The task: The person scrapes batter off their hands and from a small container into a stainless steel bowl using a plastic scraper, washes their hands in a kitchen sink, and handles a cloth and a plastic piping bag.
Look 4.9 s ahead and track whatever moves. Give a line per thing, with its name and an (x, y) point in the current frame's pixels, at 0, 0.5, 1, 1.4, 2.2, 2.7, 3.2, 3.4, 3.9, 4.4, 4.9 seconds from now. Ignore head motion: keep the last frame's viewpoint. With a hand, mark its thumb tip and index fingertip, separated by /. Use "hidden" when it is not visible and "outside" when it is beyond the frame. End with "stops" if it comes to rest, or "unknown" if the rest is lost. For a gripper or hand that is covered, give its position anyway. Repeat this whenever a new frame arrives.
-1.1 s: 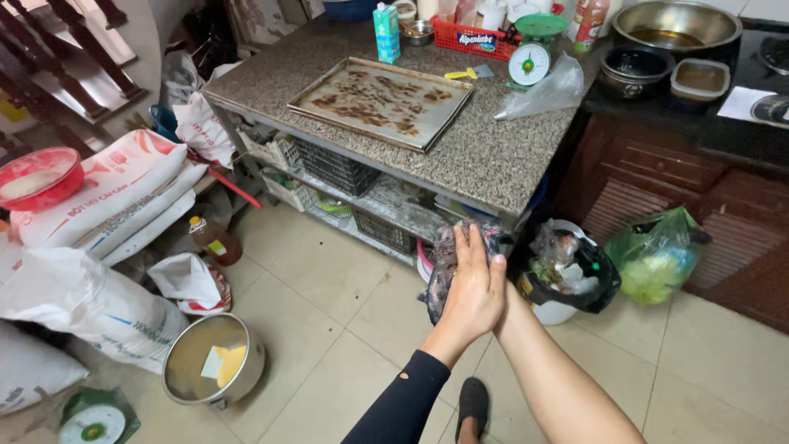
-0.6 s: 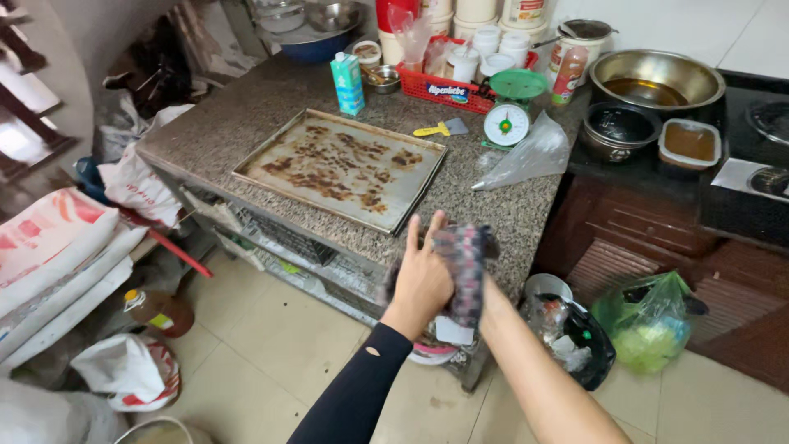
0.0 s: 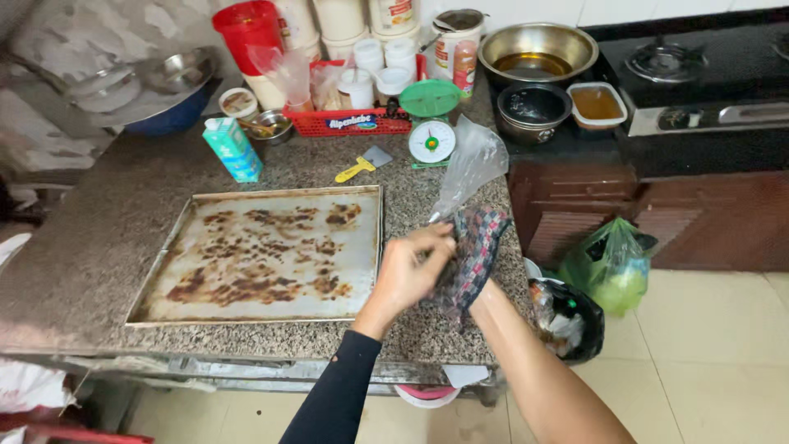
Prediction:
dark patterned cloth: (469, 259) (439, 278) (399, 248) (443, 226) (426, 245) (346, 222) (412, 232) (398, 235) (439, 245) (437, 221) (469, 193)
clear plastic piping bag: (471, 166) (471, 166) (471, 166) (471, 166) (471, 166) (471, 166) (471, 166) (471, 166) (471, 166) (488, 128) (431, 116)
left hand: (444, 248)/(444, 245) (432, 248)/(448, 203) (422, 190)/(425, 182) (461, 237)/(445, 214) (416, 224)/(432, 213) (338, 216)/(357, 197) (403, 238)/(400, 239) (393, 212)/(404, 228) (440, 263)/(428, 270) (441, 238)/(433, 226) (390, 193)/(374, 182)
right hand: (459, 224)/(432, 223) (431, 227)/(409, 223) (436, 230)/(420, 235) (458, 206)/(435, 204) (436, 163)/(407, 163) (331, 248)/(366, 211) (412, 228)/(390, 232) (413, 255)/(401, 251) (473, 193)/(474, 201) (495, 173)/(498, 172) (413, 191)/(416, 174)

